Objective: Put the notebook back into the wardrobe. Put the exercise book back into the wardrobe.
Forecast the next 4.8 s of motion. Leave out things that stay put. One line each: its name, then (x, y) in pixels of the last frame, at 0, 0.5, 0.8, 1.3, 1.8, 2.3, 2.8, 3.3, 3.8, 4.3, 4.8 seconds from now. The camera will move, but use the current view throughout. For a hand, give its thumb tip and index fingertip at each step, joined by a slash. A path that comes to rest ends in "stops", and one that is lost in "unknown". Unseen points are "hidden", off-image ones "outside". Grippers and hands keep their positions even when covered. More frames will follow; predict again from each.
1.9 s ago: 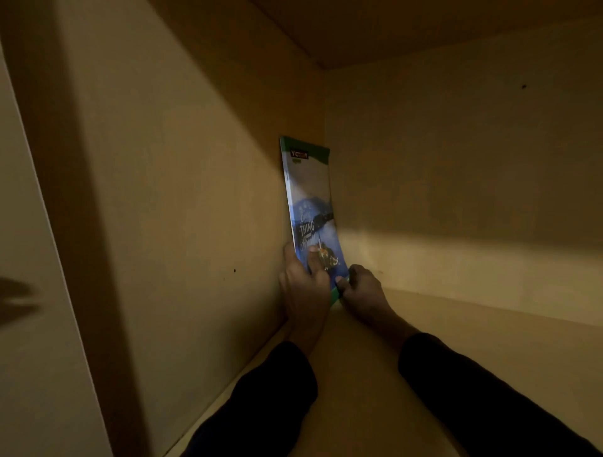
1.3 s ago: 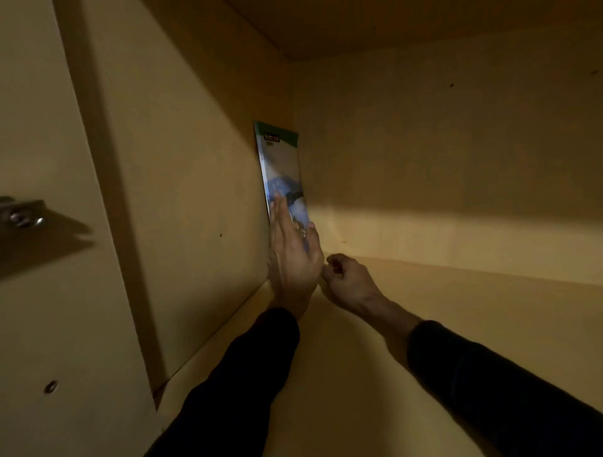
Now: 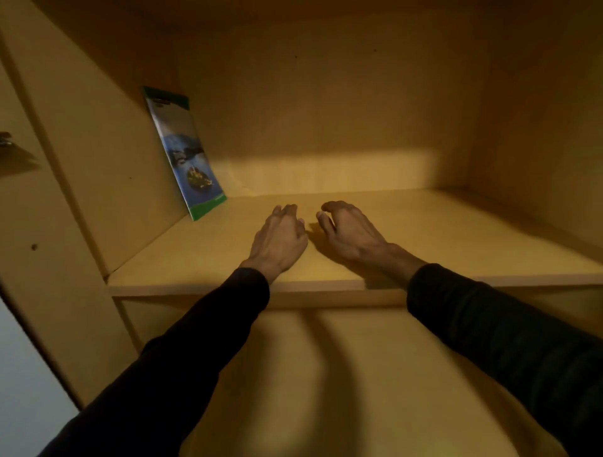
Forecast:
left hand: (300, 218)/(294, 205) (396, 269)/(407, 243) (517, 377)/(534, 343) outside unknown
right hand: (319, 213)/(323, 213) (422, 254)/(426, 244) (565, 357)/(560, 362) outside unknown

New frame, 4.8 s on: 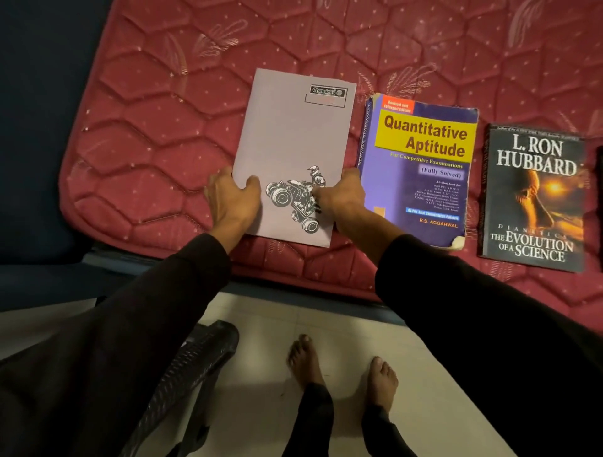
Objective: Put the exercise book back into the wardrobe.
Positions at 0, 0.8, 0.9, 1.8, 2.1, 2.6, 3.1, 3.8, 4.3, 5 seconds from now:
mauve exercise book with quad bike picture: (293, 155) (353, 209) (369, 218) outside hidden hidden hidden hidden hidden hidden
left hand: (252, 178)/(248, 183) (291, 190)/(289, 221) (305, 196)/(297, 232) outside outside unknown
right hand: (320, 189)/(340, 178) (392, 266)/(394, 242) (414, 281)/(416, 253) outside unknown

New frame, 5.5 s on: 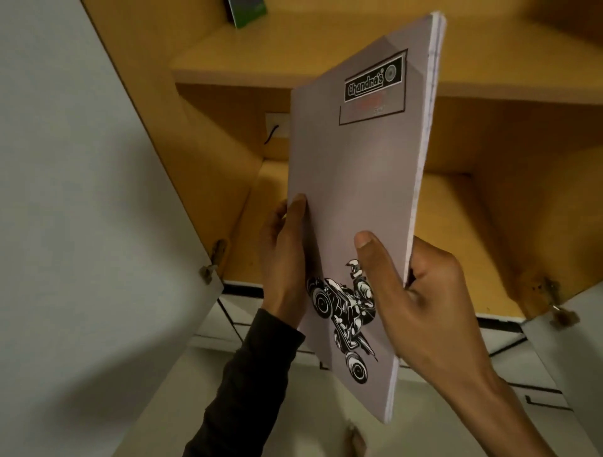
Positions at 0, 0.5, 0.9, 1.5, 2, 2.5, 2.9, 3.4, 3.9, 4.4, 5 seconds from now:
mauve exercise book with quad bike picture: (353, 212) (378, 65) (359, 7) outside outside outside outside outside outside outside outside
left hand: (299, 199)/(307, 196) (320, 60)/(332, 74) outside/(317, 9) outside outside outside outside outside outside outside outside
right hand: (359, 238)/(380, 286) (413, 42)/(439, 98) outside/(403, 14) outside outside outside outside outside (273, 12)/(281, 9) (278, 26)/(274, 12) (272, 17)/(264, 10)

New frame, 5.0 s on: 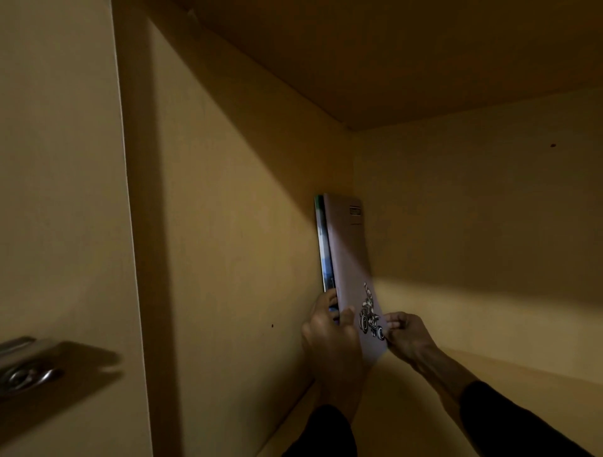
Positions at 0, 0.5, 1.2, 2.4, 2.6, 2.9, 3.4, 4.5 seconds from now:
left hand: (352, 306)/(343, 290) (351, 315)/(335, 295) (351, 319)/(336, 292) (359, 328)/(357, 297) (365, 339)/(366, 308) (386, 359)/(389, 332) (420, 400)/(423, 367) outside
right hand: (389, 338)/(380, 330) (389, 331)/(380, 328) (370, 318)/(369, 315) (393, 336)/(398, 313) (398, 349)/(403, 324) (412, 361)/(414, 336) (467, 388)/(462, 356) outside

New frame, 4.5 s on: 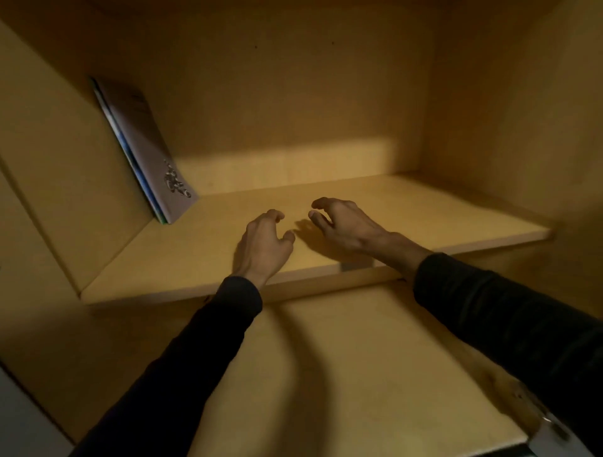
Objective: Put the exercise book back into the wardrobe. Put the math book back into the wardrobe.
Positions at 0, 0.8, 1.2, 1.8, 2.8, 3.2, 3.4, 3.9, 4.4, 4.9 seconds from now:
left hand: (290, 227)/(281, 211) (484, 341)/(476, 324) outside/(513, 452) outside unknown
right hand: (309, 213)/(312, 203) (530, 343)/(528, 353) outside outside unknown

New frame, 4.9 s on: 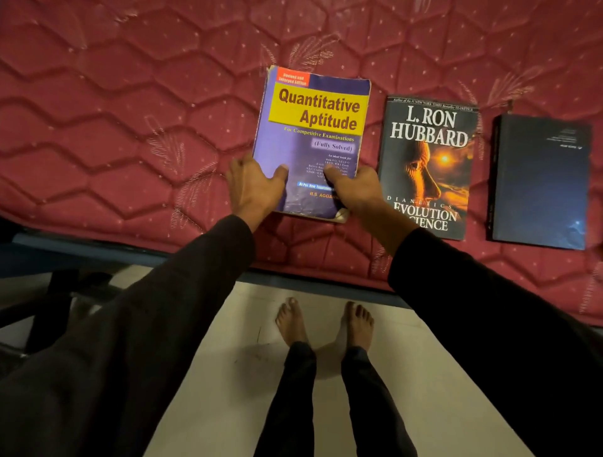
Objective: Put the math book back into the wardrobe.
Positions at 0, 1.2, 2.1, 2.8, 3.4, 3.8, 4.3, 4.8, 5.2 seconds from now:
purple and yellow Quantitative Aptitude book: (312, 143) (308, 190) (291, 223) hidden hidden hidden hidden hidden hidden
left hand: (288, 162)/(261, 165) (278, 221)/(262, 218) (262, 272)/(244, 254) unknown
right hand: (323, 164)/(330, 175) (332, 218)/(330, 210) (316, 262)/(316, 230) unknown

